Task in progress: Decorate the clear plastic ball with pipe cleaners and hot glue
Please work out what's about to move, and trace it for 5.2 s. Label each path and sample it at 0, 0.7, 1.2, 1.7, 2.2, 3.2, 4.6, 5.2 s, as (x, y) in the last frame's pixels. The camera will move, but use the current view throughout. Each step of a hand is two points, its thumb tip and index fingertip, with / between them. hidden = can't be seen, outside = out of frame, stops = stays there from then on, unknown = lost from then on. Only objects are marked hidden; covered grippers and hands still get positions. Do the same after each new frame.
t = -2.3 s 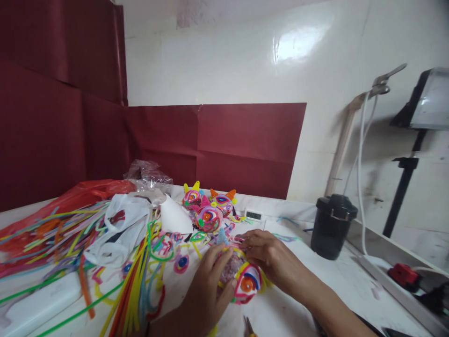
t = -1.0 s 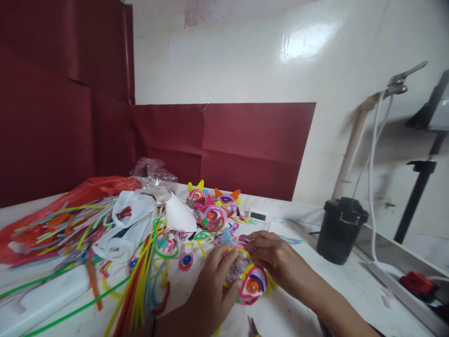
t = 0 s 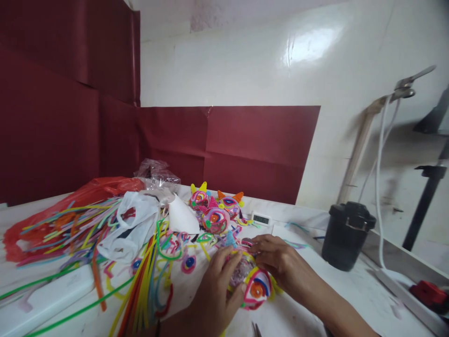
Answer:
left hand: (237, 286)/(244, 256) (235, 285)/(243, 254) (234, 285)/(242, 255) (238, 278)/(244, 253) (240, 278)/(245, 254) (246, 276)/(243, 246) unknown
right hand: (251, 258)/(250, 269) (252, 258)/(252, 271) (252, 258)/(253, 271) (256, 258)/(258, 269) (262, 260)/(258, 266) (255, 277)/(250, 265) (250, 278)/(245, 280) (247, 274)/(259, 280)

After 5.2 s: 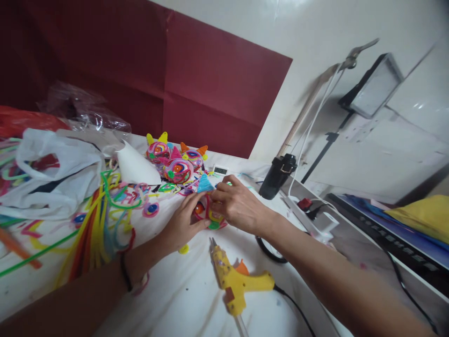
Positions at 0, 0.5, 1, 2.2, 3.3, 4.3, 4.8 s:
decorated clear plastic ball with blue ears: (208, 208) (208, 208) (207, 210) (206, 211) (210, 211) (218, 204) (217, 202)
left hand: (205, 218)/(207, 192) (206, 213)/(207, 194) (203, 217)/(207, 194) (204, 217)/(209, 195) (204, 217)/(210, 194) (213, 209)/(209, 193) (214, 207)/(209, 190)
right hand: (208, 209)/(217, 212) (206, 209)/(215, 213) (209, 210)/(211, 211) (211, 213)/(211, 218) (221, 206)/(216, 206) (231, 215)/(231, 210) (228, 211)/(223, 207)

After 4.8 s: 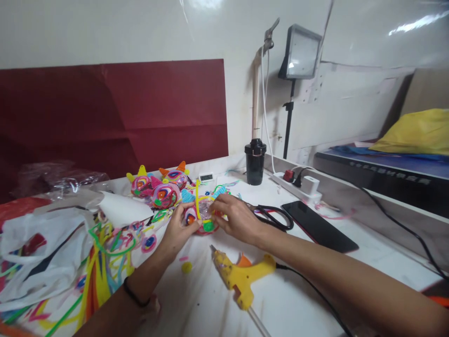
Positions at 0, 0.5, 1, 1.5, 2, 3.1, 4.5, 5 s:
left hand: (201, 219)/(194, 205) (201, 220)/(195, 206) (199, 214)/(196, 206) (197, 212)/(196, 196) (201, 215)/(207, 224) (198, 203)/(183, 185) (198, 214)/(202, 197) (200, 215)/(206, 206)
right hand: (215, 217)/(209, 216) (207, 221)/(202, 225) (207, 221)/(206, 227) (207, 221)/(206, 227) (209, 222)/(207, 227) (219, 211)/(216, 201) (222, 230)/(207, 222) (218, 228)/(210, 226)

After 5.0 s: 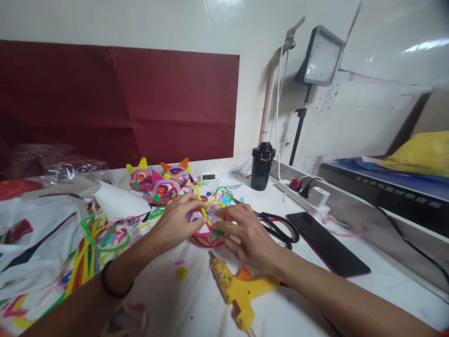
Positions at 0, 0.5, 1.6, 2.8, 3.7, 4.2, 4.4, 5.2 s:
yellow hot glue gun: (239, 289) (239, 289) (239, 289) (239, 289) (247, 294) (277, 249) (273, 239) (251, 222)
left hand: (202, 217)/(209, 208) (203, 213)/(209, 208) (204, 213)/(203, 216) (205, 214)/(205, 217) (204, 219)/(208, 211) (206, 228)/(210, 232) (205, 233)/(211, 233) (205, 242)/(213, 240)
right hand: (221, 234)/(212, 231) (223, 234)/(212, 232) (221, 236)/(210, 235) (266, 279)/(252, 265) (267, 306)/(247, 282) (289, 274)/(267, 244) (281, 265)/(260, 246) (261, 244)/(242, 234)

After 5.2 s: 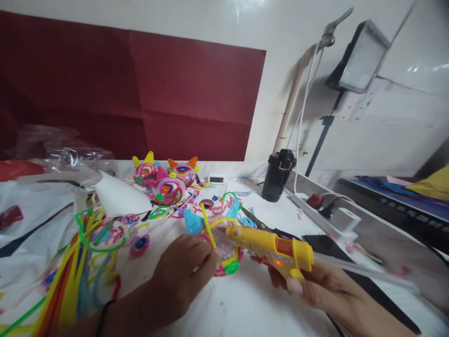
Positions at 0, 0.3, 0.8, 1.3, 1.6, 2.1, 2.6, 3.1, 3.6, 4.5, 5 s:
yellow hot glue gun: (274, 250) (284, 258) (281, 256) (267, 247) (263, 246) (258, 242) (253, 239) (254, 239) (260, 245) (251, 236) (260, 243)
right hand: (286, 281)/(257, 258) (302, 294)/(274, 272) (294, 286)/(268, 269) (281, 272)/(273, 282) (277, 270)/(269, 280) (271, 268)/(264, 274) (265, 265)/(268, 276) (266, 263)/(256, 266) (275, 270)/(256, 266) (262, 261)/(243, 250) (273, 269)/(248, 253)

